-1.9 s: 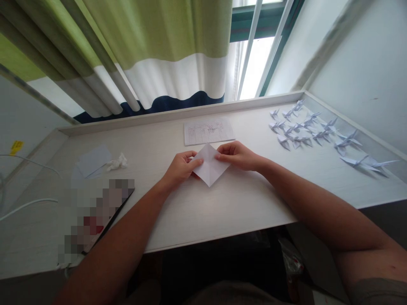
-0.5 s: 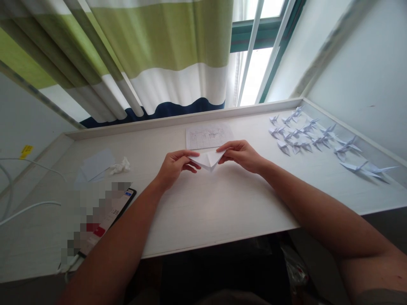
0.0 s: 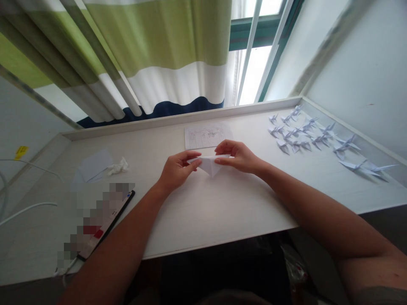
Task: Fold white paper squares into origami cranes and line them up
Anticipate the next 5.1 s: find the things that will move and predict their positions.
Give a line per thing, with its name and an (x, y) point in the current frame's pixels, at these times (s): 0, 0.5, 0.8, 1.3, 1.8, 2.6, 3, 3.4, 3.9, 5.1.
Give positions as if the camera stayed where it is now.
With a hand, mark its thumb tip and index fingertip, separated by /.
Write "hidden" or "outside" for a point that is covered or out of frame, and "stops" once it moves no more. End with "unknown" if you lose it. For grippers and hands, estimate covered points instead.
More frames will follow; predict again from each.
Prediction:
white origami paper square: (211, 165) (209, 164) (209, 165) (211, 168) (211, 168) (210, 168) (211, 169) (210, 176) (209, 175) (216, 164)
left hand: (204, 162)/(202, 155) (211, 167)/(211, 164) (210, 165)/(210, 166) (209, 164)/(207, 163) (212, 168)/(210, 166) (207, 163)/(207, 169) (206, 165)/(207, 173) (210, 170)/(209, 177) (207, 171)/(206, 176) (206, 163)/(199, 176)
right hand: (214, 162)/(216, 155) (211, 167)/(210, 165) (210, 168)/(210, 167) (211, 163)/(211, 164) (210, 164)/(213, 163) (213, 159)/(215, 161) (212, 161)/(215, 161) (210, 166)/(209, 168) (216, 157)/(220, 161) (221, 146)/(226, 157)

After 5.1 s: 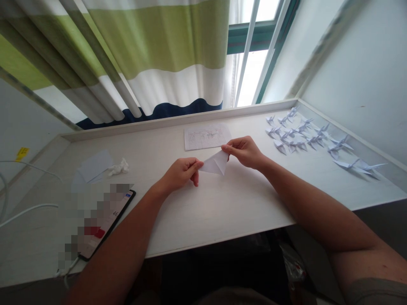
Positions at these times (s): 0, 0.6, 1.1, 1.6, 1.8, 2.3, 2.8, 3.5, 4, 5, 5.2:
white origami paper square: (216, 164) (217, 165) (215, 176) (215, 174) (212, 173) (210, 161) (213, 166) (208, 158) (208, 160) (209, 155) (211, 155)
left hand: (206, 163)/(199, 176) (209, 168)/(204, 174) (212, 168)/(208, 177) (211, 167)/(210, 173) (210, 166)/(208, 173) (205, 157)/(203, 158) (207, 159)/(210, 159) (207, 158)/(205, 155) (207, 157)/(204, 157) (208, 168)/(203, 141) (209, 164)/(203, 141)
right hand: (220, 147)/(225, 157) (219, 150)/(222, 158) (212, 168)/(212, 169) (212, 166)/(213, 169) (211, 166)/(214, 169) (218, 158)/(210, 142) (215, 157)/(217, 156) (214, 155)/(212, 154) (213, 154)/(213, 156) (215, 154)/(212, 144) (215, 156)/(212, 145)

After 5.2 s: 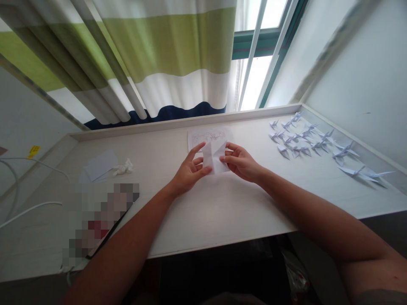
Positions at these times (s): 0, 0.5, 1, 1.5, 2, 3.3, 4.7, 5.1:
white origami paper square: (214, 158) (213, 160) (209, 156) (211, 157) (210, 159) (213, 156) (210, 153) (210, 150)
left hand: (212, 167)/(206, 144) (212, 166)/(208, 154) (206, 158)/(204, 151) (205, 158)/(203, 153) (207, 160)/(200, 158) (210, 158)/(207, 156) (211, 162)/(204, 147) (210, 161)/(202, 149)
right hand: (218, 159)/(216, 148) (219, 154)/(223, 145) (218, 157)/(217, 150) (219, 156)/(215, 151) (216, 161)/(213, 156) (217, 157)/(215, 152) stops

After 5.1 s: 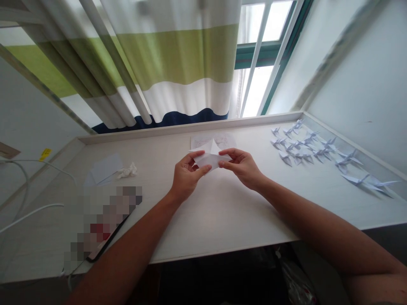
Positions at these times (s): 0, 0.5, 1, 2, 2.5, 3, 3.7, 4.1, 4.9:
white origami paper square: (212, 156) (212, 156) (214, 159) (212, 162) (211, 161) (212, 162) (212, 165) (213, 166) (214, 168)
left hand: (213, 167)/(205, 154) (211, 163)/(205, 155) (213, 166)/(208, 160) (211, 164)/(206, 159) (211, 164)/(206, 156) (211, 165)/(210, 161) (211, 167)/(211, 163) (214, 167)/(210, 159) (213, 165)/(208, 158)

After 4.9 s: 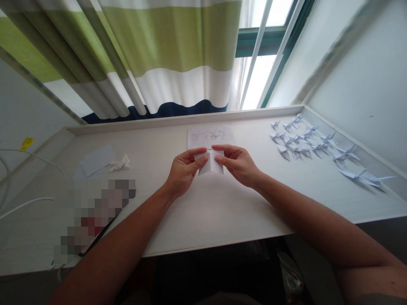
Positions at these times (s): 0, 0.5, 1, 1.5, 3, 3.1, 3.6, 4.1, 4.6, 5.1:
left hand: (210, 158)/(205, 150) (210, 159)/(206, 149) (212, 157)/(207, 153) (210, 155)/(205, 151) (211, 156)/(207, 156) (211, 155)/(207, 155) (212, 159)/(211, 154) (215, 162)/(211, 156) (212, 161)/(213, 158) (213, 161)/(209, 157)
right hand: (216, 158)/(213, 148) (215, 159)/(212, 149) (214, 158)/(214, 153) (213, 157)/(213, 152) (212, 157)/(211, 156) (211, 157)/(210, 155) (212, 155)/(212, 154) (211, 157)/(213, 153) (208, 157)/(212, 152) (209, 158)/(213, 160)

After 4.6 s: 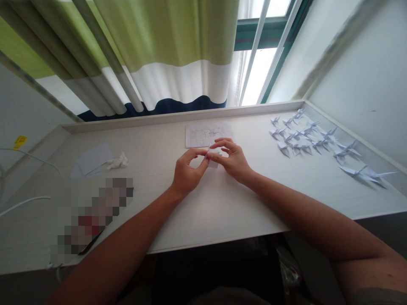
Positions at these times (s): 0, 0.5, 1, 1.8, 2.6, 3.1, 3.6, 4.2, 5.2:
left hand: (209, 158)/(210, 155) (210, 158)/(207, 154) (213, 159)/(207, 161) (216, 160)/(212, 163) (207, 158)/(202, 156) (211, 157)/(207, 157) (212, 158)/(206, 153) (214, 159)/(210, 160) (218, 166)/(209, 170)
right hand: (206, 154)/(209, 149) (207, 156)/(211, 158) (206, 156)/(208, 161) (208, 153)/(213, 157) (212, 147)/(216, 153) (208, 155)/(211, 157) (209, 155)/(212, 157) (210, 155)/(211, 163) (209, 156)/(210, 161)

